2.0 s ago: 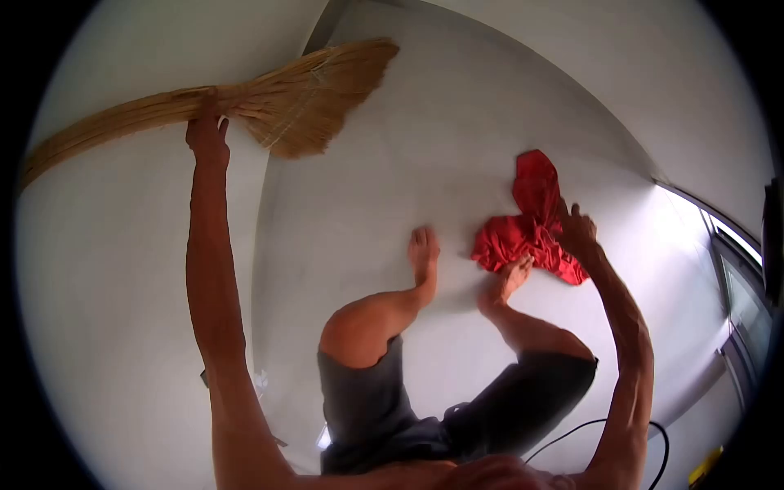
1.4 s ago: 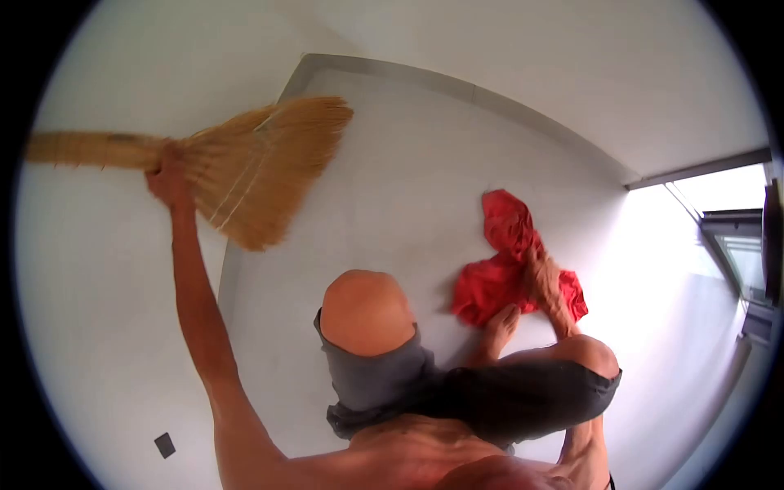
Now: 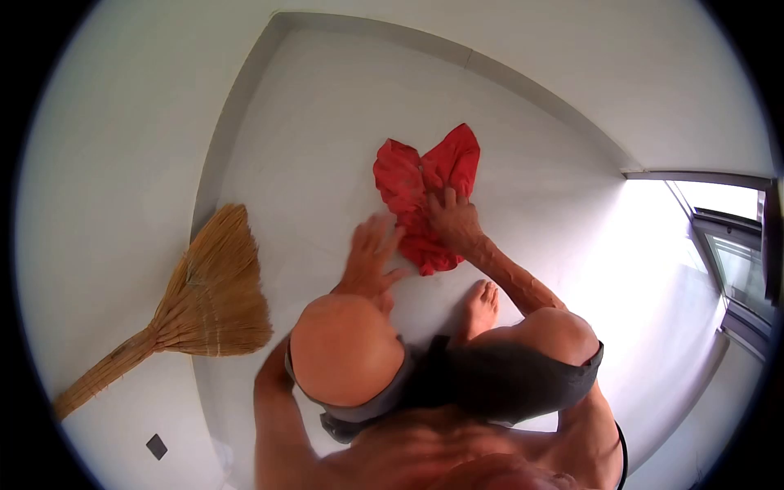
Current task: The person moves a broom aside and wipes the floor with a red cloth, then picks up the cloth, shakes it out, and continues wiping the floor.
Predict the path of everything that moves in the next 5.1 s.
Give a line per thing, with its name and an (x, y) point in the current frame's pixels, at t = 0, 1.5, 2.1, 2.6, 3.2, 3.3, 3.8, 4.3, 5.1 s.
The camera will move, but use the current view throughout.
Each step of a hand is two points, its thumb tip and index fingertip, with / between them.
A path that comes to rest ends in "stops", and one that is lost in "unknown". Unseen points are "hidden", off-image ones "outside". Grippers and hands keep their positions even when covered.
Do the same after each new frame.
red cloth: (425, 196) (348, 240) (349, 233) (290, 179) (316, 218) (296, 202) stops
left hand: (405, 269)/(401, 230) (321, 271)/(317, 249) (348, 273)/(335, 251) (269, 178)/(257, 166) (299, 224)/(285, 205) (280, 202)/(264, 185) (277, 209)/(263, 190) (274, 200)/(262, 184) (287, 216)/(277, 197)
right hand: (433, 218)/(434, 194) (474, 212)/(458, 169) (369, 260)/(341, 240) (289, 179)/(278, 158) (320, 227)/(312, 204) (297, 203)/(290, 183) (294, 215)/(290, 199) (294, 214)/(291, 192) (314, 225)/(306, 195)

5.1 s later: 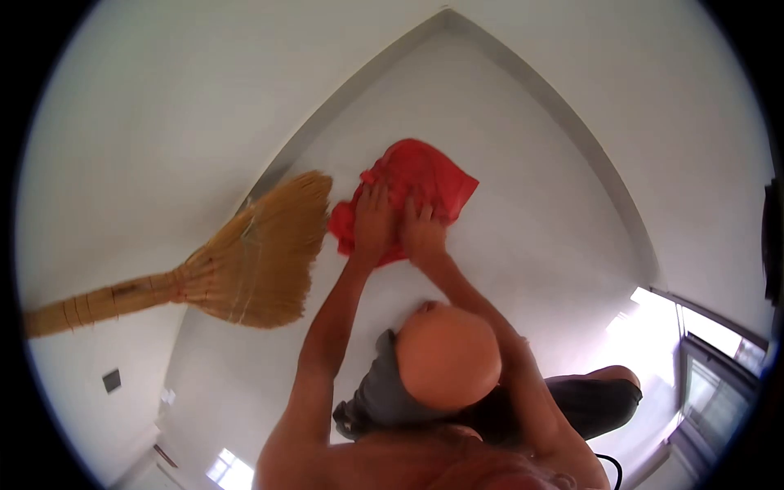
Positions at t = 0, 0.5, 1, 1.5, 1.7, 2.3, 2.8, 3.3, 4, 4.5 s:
red cloth: (402, 198) (426, 170) (547, 277) (406, 184) (383, 181) (464, 128) (556, 234) (444, 142) (548, 240) (396, 236)
left hand: (390, 207)/(388, 184) (432, 157)/(429, 136) (558, 274)/(570, 262) (386, 173)/(382, 157) (363, 168)/(353, 152) (473, 101)/(468, 85) (564, 220)/(570, 211) (442, 127)/(437, 110) (550, 235)/(558, 220) (375, 269)/(365, 247)
right hand: (408, 225)/(414, 194) (443, 191)/(457, 160) (544, 288)/(554, 287) (402, 196)/(411, 175) (387, 190)/(388, 165) (482, 125)/(487, 108) (563, 232)/(574, 226) (456, 142)/(465, 126) (557, 239)/(567, 230) (393, 252)/(388, 225)

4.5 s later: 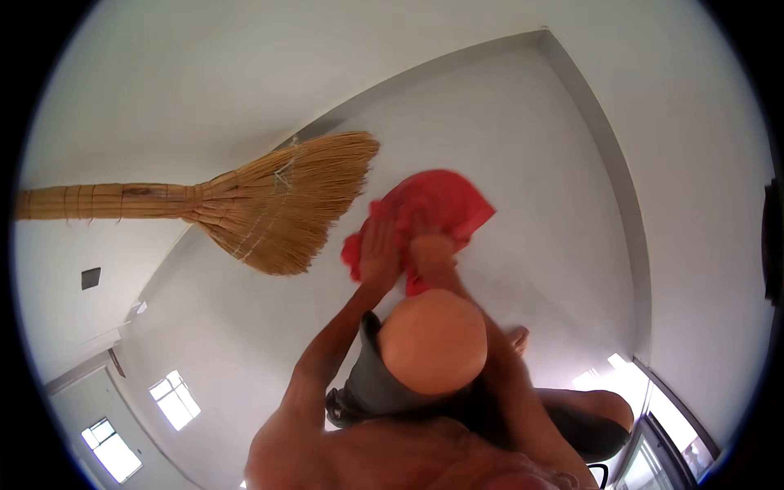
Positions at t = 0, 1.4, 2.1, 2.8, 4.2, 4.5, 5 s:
straw broom: (236, 205) (452, 33) (571, 79) (572, 56) stops
red cloth: (419, 224) (366, 250) (366, 250) (379, 261) (288, 231) (287, 257) (396, 195)
left hand: (394, 249)/(393, 225) outside (614, 31)/(606, 14) (383, 288)/(375, 267) (280, 261)/(271, 247) (293, 275)/(286, 268) (425, 207)/(418, 201)
right hand: (418, 239)/(423, 211) (423, 301)/(426, 294) (433, 310)/(435, 304) (389, 277)/(379, 250) (453, 214)/(465, 192) (460, 209)/(467, 188) (470, 208)/(475, 190)

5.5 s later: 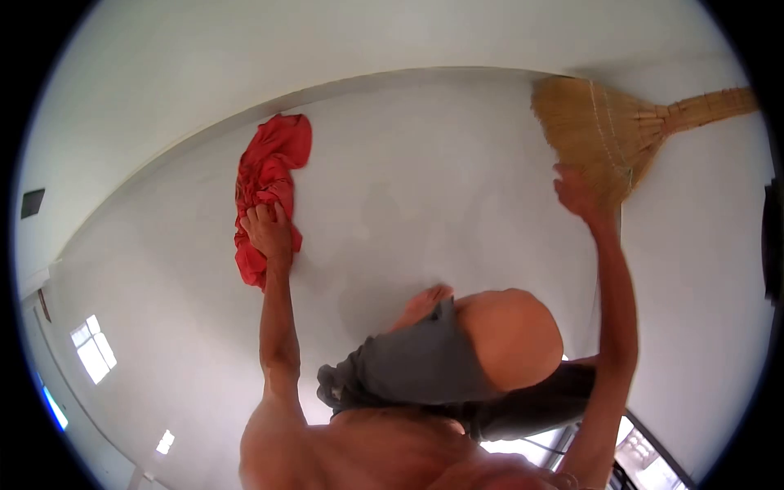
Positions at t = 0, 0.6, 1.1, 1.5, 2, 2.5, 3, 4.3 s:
red cloth: (270, 194) (411, 149) (427, 125) (283, 217) (293, 295) (378, 217) (386, 290) (419, 324)
left hand: (276, 203)/(270, 212) (468, 161)/(466, 145) (468, 116)/(465, 105) (298, 215)/(288, 205) (303, 283)/(288, 282) (414, 201)/(402, 196) (404, 294)/(392, 293) (473, 334)/(452, 327)
right hand: (558, 182)/(558, 177) (555, 162)/(548, 150) (525, 185)/(518, 176) (484, 193)/(483, 189) (471, 167)/(466, 165) (456, 193)/(450, 192) (501, 222)/(492, 219) (430, 310)/(405, 311)

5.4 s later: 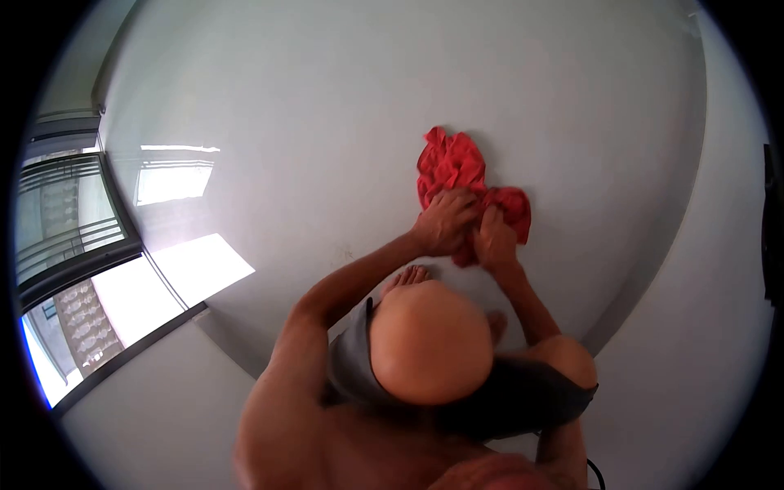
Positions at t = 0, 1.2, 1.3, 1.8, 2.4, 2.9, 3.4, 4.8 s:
red cloth: (468, 194) (466, 203) (435, 213) (224, 308) (206, 295) (160, 289) (127, 236) (296, 143)
left hand: (464, 229)/(477, 213) (465, 235)/(464, 223) (433, 237)/(426, 228) (203, 318)/(209, 321) (153, 318)/(163, 316) (73, 318)/(73, 310) (49, 298)/(46, 293) (244, 163)/(250, 166)
right hand: (472, 225)/(486, 210) (529, 223)/(525, 194) (515, 212)/(513, 186) (463, 204)/(464, 187) (461, 217)/(467, 208) (451, 198)/(456, 187) (455, 202)/(460, 192) (299, 64)/(294, 73)

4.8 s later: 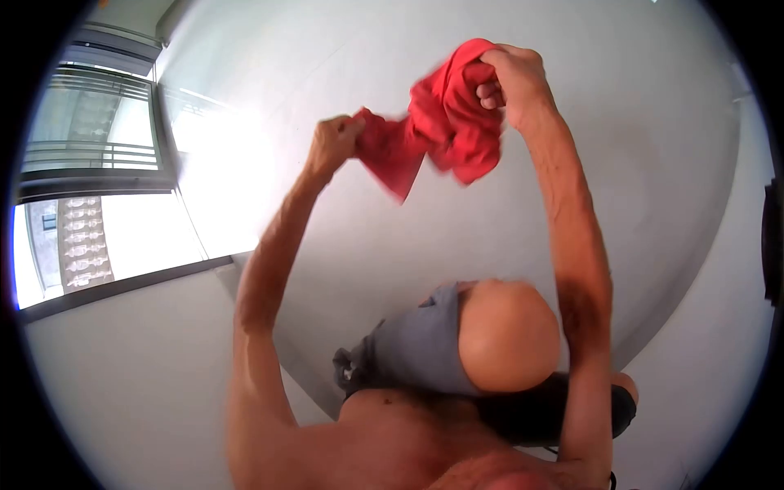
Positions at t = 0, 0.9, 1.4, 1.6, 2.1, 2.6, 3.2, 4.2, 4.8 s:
red cloth: (435, 120) (489, 194) (484, 191) (500, 193) (407, 172) (379, 277) (350, 256) (343, 291) (353, 286)
left hand: (360, 121)/(358, 128) (476, 220)/(478, 183) (496, 218)/(505, 193) (516, 211)/(527, 190) (419, 184)/(414, 162) (393, 287)/(380, 273) (354, 263)/(342, 250) (362, 290)/(345, 273) (353, 253)/(349, 254)
right hand: (485, 58)/(475, 62) (558, 203)/(556, 202) (505, 206)/(518, 187) (527, 207)/(541, 193) (430, 173)/(427, 154) (393, 272)/(381, 258) (391, 260)/(380, 241) (381, 255)/(389, 253) (355, 228)/(362, 229)

